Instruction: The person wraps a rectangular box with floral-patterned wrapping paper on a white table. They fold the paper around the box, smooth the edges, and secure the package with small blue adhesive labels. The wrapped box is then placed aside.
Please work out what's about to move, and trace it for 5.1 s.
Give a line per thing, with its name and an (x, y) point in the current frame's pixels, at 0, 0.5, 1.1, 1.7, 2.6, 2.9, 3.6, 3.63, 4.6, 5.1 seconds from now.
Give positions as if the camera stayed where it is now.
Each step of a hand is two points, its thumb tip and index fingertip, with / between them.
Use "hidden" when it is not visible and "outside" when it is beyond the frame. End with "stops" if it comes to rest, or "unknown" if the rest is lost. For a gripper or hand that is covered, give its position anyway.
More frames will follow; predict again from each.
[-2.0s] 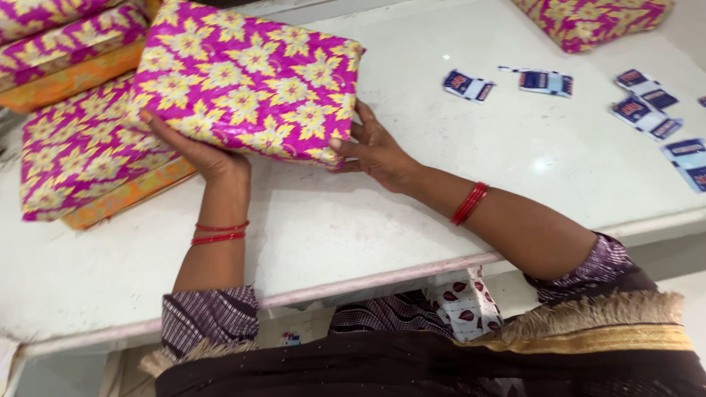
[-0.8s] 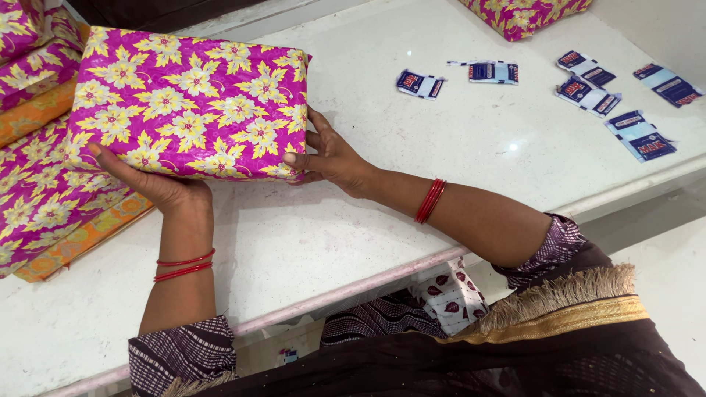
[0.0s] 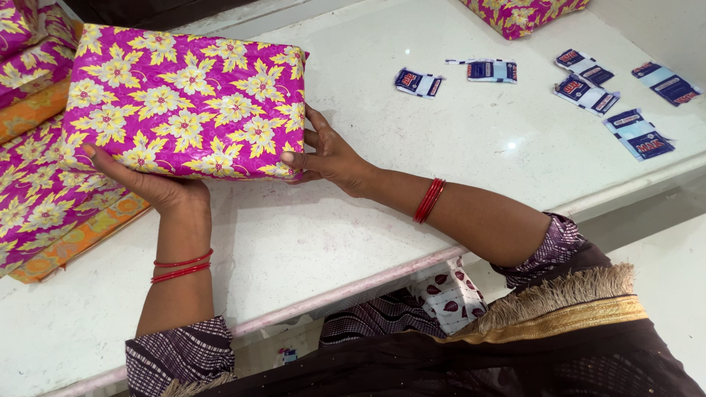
left hand: (92, 159)/(109, 112) (91, 159)/(110, 114) (94, 158)/(112, 115) (92, 157)/(113, 111) (96, 159)/(114, 113) (96, 157)/(110, 117) (98, 157)/(115, 115) (98, 157)/(115, 115) (98, 155)/(110, 116) (107, 152)/(122, 118)

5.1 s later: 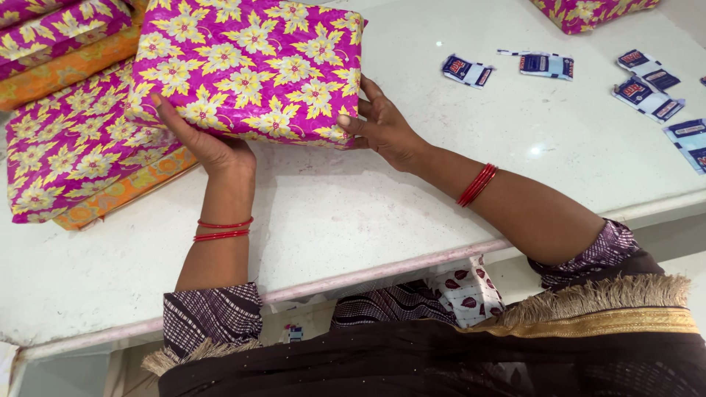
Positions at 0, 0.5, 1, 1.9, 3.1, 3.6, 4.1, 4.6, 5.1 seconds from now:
box wrapped in magenta floral paper: (248, 71) (248, 71) (248, 71) (118, 101) (122, 130) stops
left hand: (161, 107)/(172, 76) (161, 106)/(173, 78) (160, 107)/(172, 78) (55, 161)/(75, 133) (394, 183)/(386, 154) (391, 188)/(376, 159) (377, 173)/(361, 152) (322, 312)/(274, 326) outside
right hand: (339, 122)/(356, 76) (340, 119)/(355, 74) (338, 119)/(355, 73) (190, 74)/(205, 59) outside (535, 71)/(527, 63) (479, 209)/(473, 203) (463, 191)/(457, 186) (386, 226)/(377, 223)

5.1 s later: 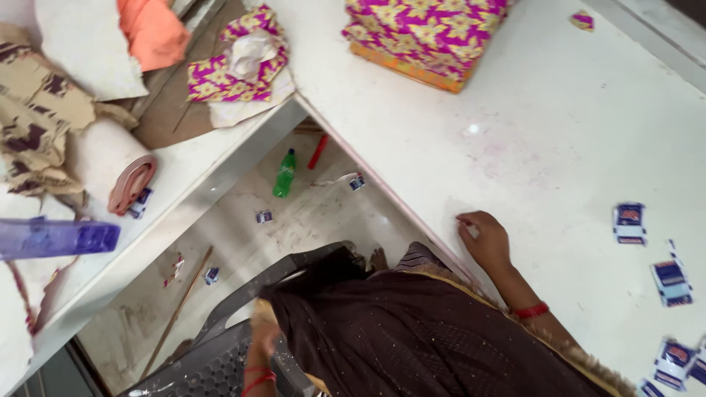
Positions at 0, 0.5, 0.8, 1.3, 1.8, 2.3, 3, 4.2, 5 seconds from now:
magenta floral wrapping sheet with pale back: (13, 309) (13, 309) (13, 309) (13, 309) (13, 309) (13, 309) (13, 309) (20, 289) (52, 280)
dark grey plastic armchair: (237, 342) (237, 342) (237, 342) (178, 365) (182, 391) outside outside outside hidden
left hand: (309, 298)/(287, 281) (209, 311)/(187, 294) (183, 252)/(160, 219) (265, 248)/(259, 228) (266, 259)/(258, 258) (248, 268)/(242, 267) (121, 333)/(130, 317) outside outside
right hand: (460, 224)/(459, 217) (371, 181)/(369, 175) (329, 156)/(327, 151) (284, 120)/(279, 114) (233, 114)/(228, 112) (177, 129)/(172, 125) (27, 198)/(14, 192) (33, 326)/(17, 289) (40, 321)/(31, 282)

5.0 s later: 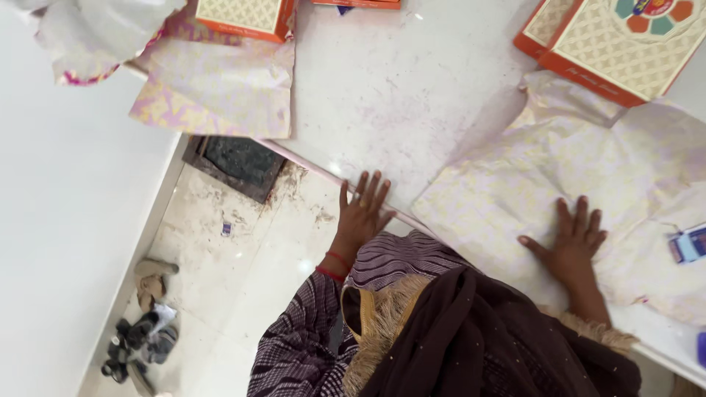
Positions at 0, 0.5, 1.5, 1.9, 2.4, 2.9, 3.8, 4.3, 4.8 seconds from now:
magenta floral wrapping sheet with pale back: (546, 198) (544, 200) (536, 201) (505, 213) (482, 220) (472, 210) (522, 159) (485, 137) (399, 88)
left hand: (392, 208)/(384, 178) (352, 211)/(355, 193) (291, 171)/(282, 141) (249, 137)/(254, 132) (229, 131)/(232, 122) (241, 139)/(243, 134) (256, 138)/(253, 129) (258, 132)/(253, 128) (261, 118)/(257, 116)
right hand: (518, 240)/(562, 199) (528, 242)/(572, 205) (522, 238)/(565, 206) (500, 224)/(552, 200) (476, 213)/(520, 204) (460, 196)/(488, 194) (479, 220)/(487, 222) unknown

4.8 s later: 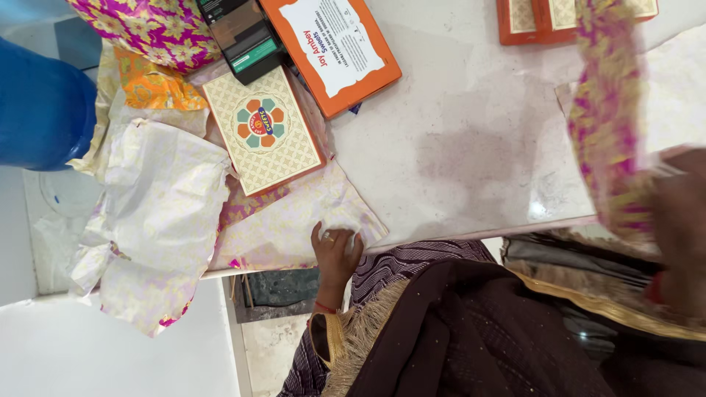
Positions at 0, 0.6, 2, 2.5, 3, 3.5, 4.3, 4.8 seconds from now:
magenta floral wrapping sheet with pale back: (609, 121) (541, 151) outside (532, 128) (541, 124) (531, 127) (524, 141) (515, 150)
cream and orange sweets box: (568, 17) (568, 17) (568, 17) (568, 17) (568, 17) (568, 17) (568, 17) outside
left hand: (358, 233)/(354, 233) (425, 163)/(437, 162) (452, 191)/(455, 196) (424, 227)/(426, 215) (435, 237)/(421, 216) (456, 221)/(449, 195) (490, 217)/(476, 170) (489, 218)/(478, 169)
right hand: (623, 224)/(615, 193) (479, 255)/(466, 239) (611, 174)/(616, 174) (550, 186)/(548, 184) (549, 214)/(543, 202) (558, 196)/(558, 185) (633, 24)/(615, 38) outside

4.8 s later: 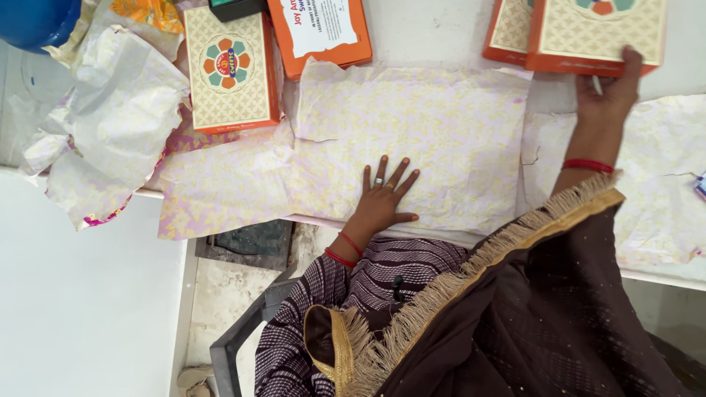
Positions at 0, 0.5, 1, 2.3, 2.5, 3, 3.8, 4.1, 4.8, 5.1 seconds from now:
magenta floral wrapping sheet with pale back: (408, 149) (376, 130) (376, 130) (376, 130) (376, 130) (397, 136) (383, 132) (362, 123) (360, 119) (359, 117)
cream and orange sweets box: (598, 24) (458, 85) (375, 121) (394, 137) stops
left hand: (416, 221)/(418, 171) (385, 171)/(383, 146) (356, 150)/(367, 138) (369, 171)/(361, 135) (345, 159)/(332, 127) (320, 156)/(301, 132) (386, 162)/(387, 131) (390, 159)/(394, 135) (387, 159)/(395, 134) (391, 152)/(390, 120)
right hand: (632, 47)/(624, 47) (517, 182)/(513, 169) (435, 202)/(444, 194) (419, 203)/(441, 204) (450, 210)/(471, 210) (503, 210)/(520, 216) (461, 205)/(477, 203) (416, 202)/(420, 196) (397, 205)/(399, 198) (402, 206)/(404, 199)

